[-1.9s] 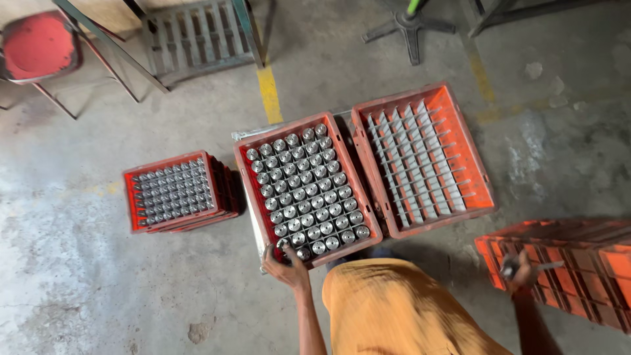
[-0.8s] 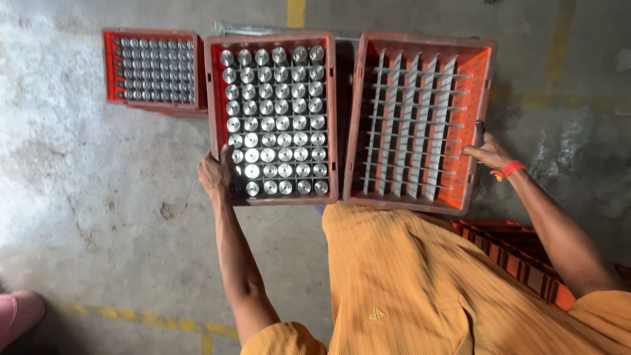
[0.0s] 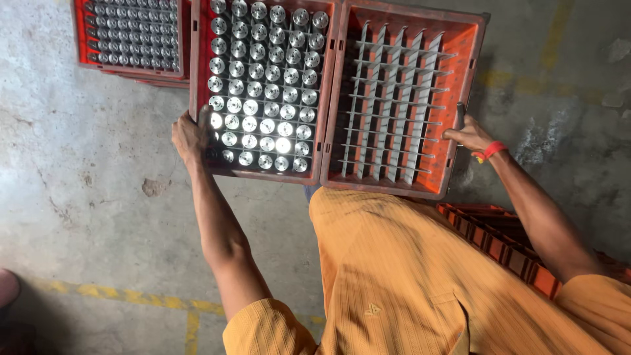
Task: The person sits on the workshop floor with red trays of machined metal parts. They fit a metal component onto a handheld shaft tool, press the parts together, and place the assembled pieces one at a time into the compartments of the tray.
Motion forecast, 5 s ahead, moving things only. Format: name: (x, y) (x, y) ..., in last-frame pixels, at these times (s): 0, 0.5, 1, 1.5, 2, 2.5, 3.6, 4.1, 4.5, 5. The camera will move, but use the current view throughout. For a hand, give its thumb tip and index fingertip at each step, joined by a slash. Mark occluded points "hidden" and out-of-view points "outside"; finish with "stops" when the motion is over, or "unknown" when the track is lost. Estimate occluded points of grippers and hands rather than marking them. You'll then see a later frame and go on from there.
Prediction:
red tray with mostly empty divider grid: (401, 99) (403, 103) (409, 102) (399, 98) (381, 111) (382, 107) (404, 111) stops
steel shaft tool with pinned round head: (460, 118) (463, 119) (469, 119) (461, 114) (429, 118) (423, 112) (422, 165) (402, 195) (413, 193) (430, 186)
machined steel cylinder: (300, 165) (300, 165) (300, 165) (300, 165) (300, 165) (300, 165) (300, 165) (307, 166) (315, 148) (401, 194)
left hand: (209, 100)/(192, 109) (210, 99)/(207, 113) (215, 102)/(209, 110) (221, 98)/(173, 100) (353, 131)/(329, 105) (348, 131)/(326, 107) (284, 163)/(301, 155) (289, 174)/(289, 163) (320, 152)/(315, 158) (401, 207)/(395, 185)
right hand: (432, 133)/(452, 107) (435, 131)/(444, 117) (444, 133)/(451, 117) (434, 123)/(442, 108) (410, 110)/(421, 118) (406, 109)/(415, 104) (446, 153)/(422, 153) (398, 183)/(387, 192) (405, 179)/(395, 186) (431, 168)/(418, 177)

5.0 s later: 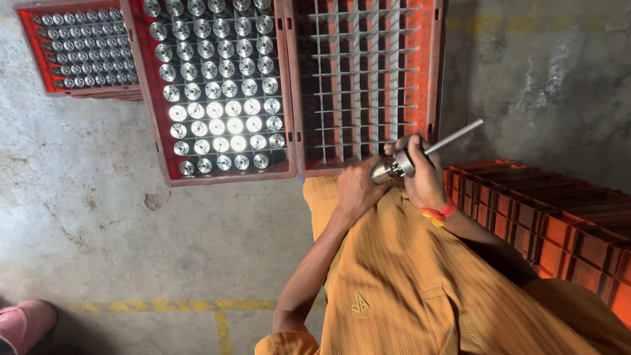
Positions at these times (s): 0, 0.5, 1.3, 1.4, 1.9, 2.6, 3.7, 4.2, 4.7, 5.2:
steel shaft tool with pinned round head: (418, 156) (401, 157) (423, 141) (421, 145) (405, 157) (381, 147) (425, 158) (411, 169) (391, 148) (406, 161)
machined steel cylinder: (382, 173) (370, 174) (321, 155) (320, 153) (316, 157) stops
machined steel cylinder: (277, 141) (277, 141) (277, 141) (277, 141) (273, 146) (354, 163) (334, 155) stops
machined steel cylinder: (274, 123) (274, 123) (274, 123) (274, 123) (274, 123) (274, 123) (274, 123) (248, 152) (356, 174) (379, 175)
left hand: (393, 182)/(384, 160) (383, 189)/(370, 169) (316, 173)/(322, 156) (315, 169)/(322, 152) (274, 158)/(258, 139) (360, 168)/(352, 156) (275, 154)/(272, 139) (263, 158)/(240, 138) (371, 183)/(357, 166) (384, 187)/(380, 165)
right hand: (416, 137)/(405, 148) (406, 132)/(397, 136) (438, 117)/(425, 122) (435, 120)/(424, 128) (410, 132)/(401, 136) (386, 115)/(378, 122) (432, 134)/(425, 136) (411, 145)/(404, 147) (393, 117)/(385, 123) (408, 132)/(399, 137)

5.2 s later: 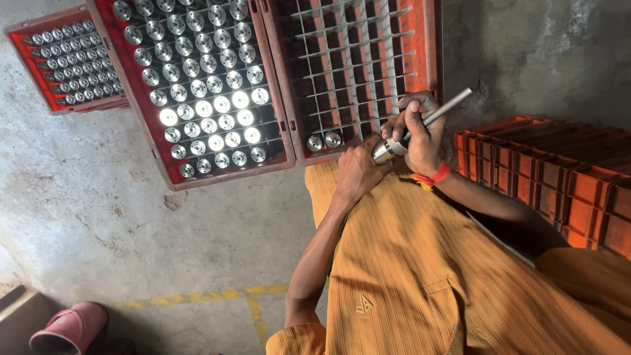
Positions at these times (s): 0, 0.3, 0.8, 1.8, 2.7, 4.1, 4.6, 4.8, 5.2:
steel shaft tool with pinned round head: (410, 135) (419, 125) (440, 134) (408, 133) (404, 116) (421, 130) (406, 117) (399, 102) (400, 106)
machined steel cylinder: (383, 153) (375, 151) (352, 134) stops
machined steel cylinder: (259, 96) (259, 96) (259, 96) (312, 135) (385, 139) (369, 128) stops
machined steel cylinder: (255, 75) (255, 75) (255, 75) (255, 75) (255, 75) (263, 75) (326, 133) (364, 130) (383, 127)
left hand: (392, 164)/(384, 141) (389, 163)/(373, 140) (350, 155)/(349, 147) (336, 130)/(328, 137) (385, 147)/(377, 125) (277, 80)/(257, 66) (342, 127)/(332, 123) (376, 137)/(361, 121) (398, 138)/(384, 121)
right hand: (410, 103)/(401, 110) (426, 93)/(418, 98) (447, 108)/(440, 109) (404, 110)/(399, 116) (405, 89)/(396, 94) (422, 104)/(418, 106) (404, 92)/(396, 95) (399, 72)/(391, 78) (393, 80)/(386, 87)

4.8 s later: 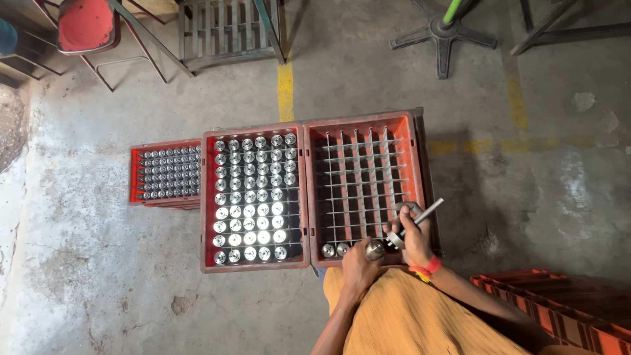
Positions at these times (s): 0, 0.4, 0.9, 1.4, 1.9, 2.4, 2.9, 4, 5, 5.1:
steel shaft tool with pinned round head: (404, 231) (405, 234) (458, 236) (453, 238) (435, 251) (422, 264) (391, 233) (443, 248) (435, 273) (435, 274)
machined steel cylinder: (374, 250) (393, 251) (388, 243) (389, 245) stops
machined steel cylinder: (290, 178) (290, 178) (290, 178) (290, 178) (290, 178) (275, 220) (375, 250) (408, 247) stops
machined steel cylinder: (290, 166) (290, 166) (290, 166) (290, 166) (290, 166) (290, 166) (290, 166) (290, 166) (281, 189) (285, 217)
left hand: (384, 259)/(372, 243) (404, 263)/(393, 246) (384, 252)/(392, 239) (393, 247)/(393, 236) (302, 181)/(285, 167) (256, 227)/(271, 219) (387, 253)/(377, 245) (404, 258)/(414, 246) (291, 196)/(277, 186) (292, 221)/(294, 222)
right hand: (403, 207)/(397, 211) (398, 212)/(393, 217) (465, 212)/(457, 211) (455, 214)/(449, 214) (435, 230)/(432, 229) (421, 240)/(419, 242) (393, 208)/(386, 212) (447, 224)/(440, 223) (435, 250)/(430, 250) (435, 250)/(430, 250)

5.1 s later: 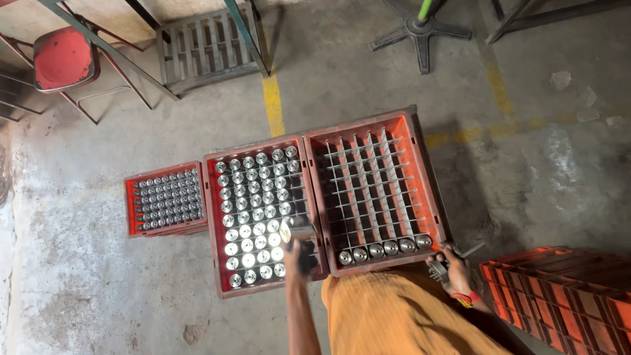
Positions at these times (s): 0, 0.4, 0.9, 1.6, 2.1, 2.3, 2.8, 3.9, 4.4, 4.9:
steel shaft tool with pinned round head: (448, 266) (407, 241) (410, 241) (455, 252) (448, 263) (441, 261) (437, 266) (421, 238) (418, 240) (453, 228)
machined steel cylinder: (294, 230) (375, 262) (402, 258) (340, 239) stops
machined steel cylinder: (294, 166) (294, 166) (294, 166) (294, 166) (294, 166) (295, 165) (328, 230) (402, 254) (402, 254) (356, 241)
left hand: (300, 233)/(301, 234) (388, 264)/(377, 255) (416, 266)/(404, 250) (347, 249)/(347, 239) (296, 188)/(297, 171) (293, 160)/(289, 146) (343, 229)/(338, 235) (409, 262)/(400, 252) (410, 261)/(400, 246) (355, 262)/(357, 237)
right hand: (445, 243)/(440, 243) (402, 219)/(396, 222) (405, 222)/(400, 226) (453, 232)/(448, 232) (450, 242)/(445, 242) (439, 240)/(435, 241) (432, 244)/(427, 244) (422, 215)/(414, 217) (416, 218)/(409, 222) (450, 205)/(446, 206)

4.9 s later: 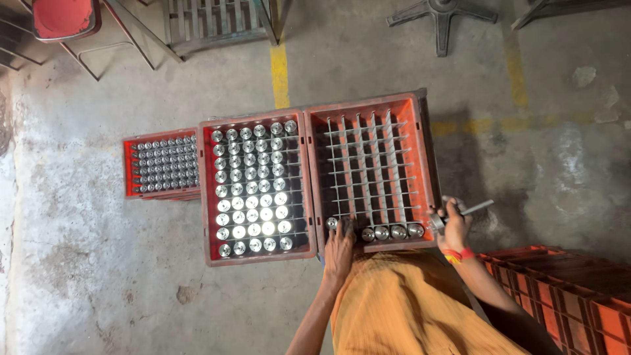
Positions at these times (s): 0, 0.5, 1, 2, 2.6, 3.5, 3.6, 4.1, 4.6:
steel shaft tool with pinned round head: (448, 219) (457, 250) (426, 257) (401, 227) (402, 236) (434, 235) (431, 234) (411, 234) (392, 224)
machined steel cylinder: (290, 126) (290, 126) (293, 129) (375, 239) (383, 248) (367, 218) stops
machined steel cylinder: (279, 183) (279, 183) (279, 183) (279, 183) (279, 183) (279, 183) (279, 183) (266, 207) (354, 244)
left hand: (347, 243)/(351, 218) (295, 146)/(287, 124) (302, 131)/(289, 117) (379, 245)/(373, 235) (395, 262)/(388, 244) (305, 212)/(291, 204) (299, 197)/(278, 190) (275, 214)/(266, 203) (364, 249)/(355, 240)
right hand: (449, 196)/(444, 196) (474, 225)/(458, 225) (426, 250)/(410, 247) (390, 243)/(388, 218) (395, 256)/(390, 229) (419, 244)/(421, 229) (416, 243)/(418, 229) (400, 240)/(403, 226) (382, 240)/(382, 220)

